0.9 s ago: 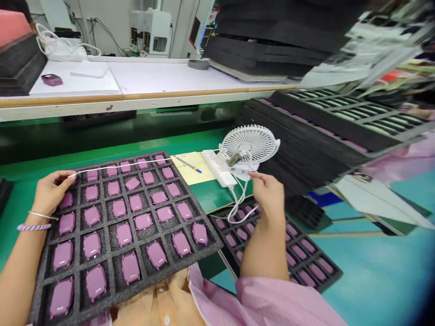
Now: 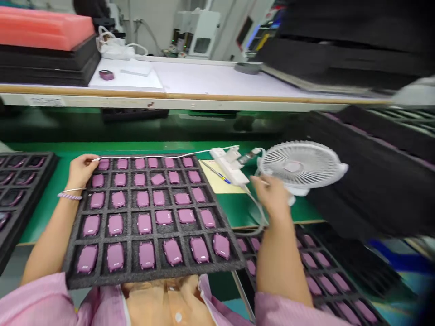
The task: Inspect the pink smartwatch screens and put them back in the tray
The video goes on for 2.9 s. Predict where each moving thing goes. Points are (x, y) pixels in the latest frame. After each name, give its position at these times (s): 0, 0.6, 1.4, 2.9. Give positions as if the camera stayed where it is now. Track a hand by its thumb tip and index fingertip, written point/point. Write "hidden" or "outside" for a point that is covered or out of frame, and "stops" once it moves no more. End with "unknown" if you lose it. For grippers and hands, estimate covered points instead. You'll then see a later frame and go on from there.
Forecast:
white charging cable: (163, 156) (155, 155) (152, 158) (155, 149)
pink smartwatch: (103, 164) (101, 165) (102, 165) (122, 166)
left hand: (98, 162)/(97, 160) (102, 168)/(104, 166) (105, 158)/(105, 164) (121, 163)/(122, 166)
right hand: (247, 173)/(249, 175) (201, 161)/(196, 162) (194, 158)/(191, 162) (193, 159)/(188, 164)

